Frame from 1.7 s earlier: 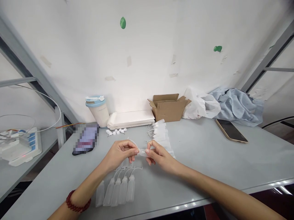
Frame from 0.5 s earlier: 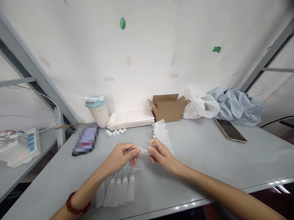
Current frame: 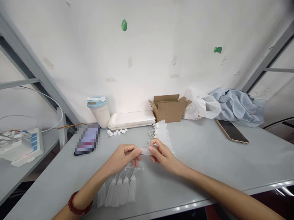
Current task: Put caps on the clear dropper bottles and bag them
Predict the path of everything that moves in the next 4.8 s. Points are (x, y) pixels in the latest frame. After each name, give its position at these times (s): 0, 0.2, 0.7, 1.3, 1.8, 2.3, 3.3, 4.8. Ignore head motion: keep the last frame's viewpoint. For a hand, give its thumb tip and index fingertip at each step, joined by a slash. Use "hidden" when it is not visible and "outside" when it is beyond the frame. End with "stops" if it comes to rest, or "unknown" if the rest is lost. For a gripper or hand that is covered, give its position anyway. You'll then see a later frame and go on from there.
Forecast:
clear dropper bottle: (147, 152) (146, 151) (147, 150) (147, 149) (147, 150) (148, 150) (153, 147) (163, 124)
small white cap: (141, 151) (140, 151) (140, 150) (141, 149) (140, 150) (142, 152) (147, 148) (157, 125)
left hand: (142, 150)/(142, 159) (143, 154)/(145, 152) (142, 148)/(137, 162) (142, 148)/(142, 159) (141, 150)/(141, 159) (143, 154)/(142, 162) (131, 143)/(134, 146) (120, 136)/(124, 136)
right hand: (149, 147)/(152, 151) (149, 146)/(152, 150) (147, 150)/(147, 151) (148, 147)/(147, 152) (148, 148)/(148, 154) (149, 145)/(151, 153) (153, 137)/(161, 146) (167, 125)/(164, 123)

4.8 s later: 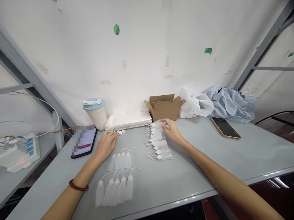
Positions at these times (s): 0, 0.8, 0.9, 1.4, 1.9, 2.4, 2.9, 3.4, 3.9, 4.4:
clear dropper bottle: (130, 188) (128, 189) (129, 190) (141, 158) (141, 152) (141, 153) (141, 155) (146, 153) (143, 151) (145, 150)
small white cap: hidden hidden hidden (129, 142) (136, 147) (137, 149) stops
left hand: (117, 137)/(121, 137) (129, 141)/(129, 139) (129, 141)/(128, 139) (131, 143)/(131, 141) (136, 146)/(139, 145) (138, 149)/(139, 146) (138, 148)/(137, 158) (141, 151)/(143, 155) (140, 154)/(142, 153) (141, 149)/(138, 162)
right hand: (163, 125)/(160, 123) (132, 197)/(126, 188) (132, 200)/(127, 188) (141, 169)/(139, 163) (149, 163)/(139, 162) (148, 160)/(141, 167) (148, 157)/(142, 163) (146, 149)/(147, 150) (144, 147)/(145, 151) (142, 152)/(142, 148)

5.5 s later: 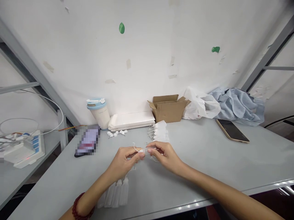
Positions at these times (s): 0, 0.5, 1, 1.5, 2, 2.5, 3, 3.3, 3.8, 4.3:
clear dropper bottle: (147, 152) (149, 155) (147, 150) (146, 152) (160, 132) hidden hidden hidden hidden hidden
clear dropper bottle: (124, 193) (124, 193) (124, 193) (124, 193) (124, 193) (124, 193) (124, 192) (133, 186) (143, 162) (142, 158)
small white cap: (141, 152) (143, 155) (140, 151) (140, 151) (155, 133) hidden hidden hidden hidden hidden
small white cap: hidden hidden hidden hidden hidden hidden hidden (120, 142) (132, 145) (138, 152)
left hand: (144, 153)/(145, 159) (144, 156)/(141, 164) (140, 150)/(137, 164) (140, 153)/(141, 157) (119, 137)/(122, 135) (120, 140)/(126, 135) (122, 140)/(126, 140) (120, 142)/(123, 142) (132, 144)/(133, 142) (139, 151)/(140, 149)
right hand: (148, 149)/(146, 151) (148, 146)/(158, 157) (148, 151)/(147, 153) (149, 149)/(151, 156) (160, 133)/(158, 133) (151, 149)/(148, 146) outside/(122, 196) (130, 216)/(135, 195) (144, 177)/(141, 171) (148, 166)/(141, 168)

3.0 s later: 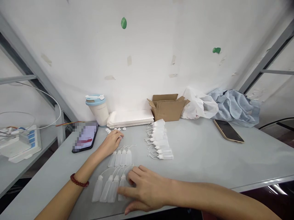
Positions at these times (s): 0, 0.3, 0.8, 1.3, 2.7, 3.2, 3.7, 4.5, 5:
clear dropper bottle: (122, 188) (130, 182) (141, 158) (141, 155) (145, 151) (144, 149) (145, 149) (148, 148) (159, 135)
small white cap: hidden (119, 139) (131, 142) (137, 149) (139, 150) (138, 149) (139, 149) (143, 150) hidden
left hand: (121, 137)/(124, 137) (119, 139)/(122, 140) (131, 141)/(131, 139) (137, 148)/(138, 146) (141, 153)/(142, 152) (140, 151)/(142, 150) (140, 146)/(140, 160) (140, 156)/(145, 151) (121, 137)/(123, 135)
right hand: outside/(120, 192) (127, 210)/(132, 191) (142, 173)/(139, 167) (146, 163)/(139, 164) (145, 144)/(148, 150) (147, 147)/(145, 152) (147, 152)/(143, 148) (148, 142)/(157, 153) (157, 137)/(156, 135)

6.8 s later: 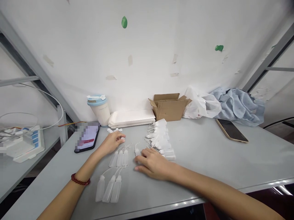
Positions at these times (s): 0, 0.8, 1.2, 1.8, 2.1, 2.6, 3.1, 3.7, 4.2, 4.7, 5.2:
clear dropper bottle: (138, 154) (143, 146) (142, 153) (143, 150) (144, 151) (145, 154) (146, 151) (146, 149) (146, 148) (146, 150) (149, 150)
small white cap: (123, 139) (134, 144) (137, 150) (138, 147) (138, 149) (139, 151) (140, 150) (140, 149) (140, 148) (140, 149) (143, 151)
left hand: (125, 138)/(126, 138) (136, 144)/(138, 145) (140, 152)/(140, 154) (139, 143)/(138, 156) (141, 150)/(141, 156) (142, 149)/(140, 158) (143, 154)/(144, 154) (142, 148)/(138, 159) (142, 145)/(141, 158) (143, 149)/(139, 162) (143, 155)/(146, 154)
right hand: (136, 170)/(136, 163) (145, 149)/(149, 150) (143, 155)/(148, 154) (145, 149)/(149, 150) (146, 148)/(150, 150) (145, 149)/(149, 151) (147, 147)/(151, 149) (147, 151)/(146, 149) (148, 149)/(145, 148) (149, 148)/(148, 153) (149, 144)/(158, 153)

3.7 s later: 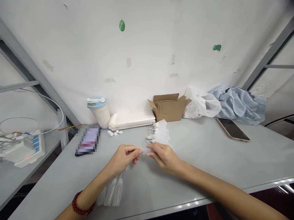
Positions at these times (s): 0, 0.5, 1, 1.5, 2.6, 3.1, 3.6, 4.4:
clear dropper bottle: (126, 161) (126, 161) (126, 161) (126, 161) (126, 161) (126, 160) (132, 157) (140, 151)
small white cap: hidden hidden hidden hidden hidden (124, 137) (124, 136) (136, 145)
left hand: (143, 150)/(139, 161) (143, 147)/(142, 160) (144, 151)/(140, 164) (144, 157)/(147, 155) (121, 137)/(125, 135) (125, 138)/(126, 136) (127, 136)/(126, 134) (137, 144)/(140, 144)
right hand: (148, 153)/(146, 151) (148, 150)/(146, 150) (149, 150)/(149, 155) (149, 146)/(159, 154) (151, 147)/(146, 143) (129, 178)/(125, 162) (128, 177)/(131, 165) (144, 157)/(145, 158)

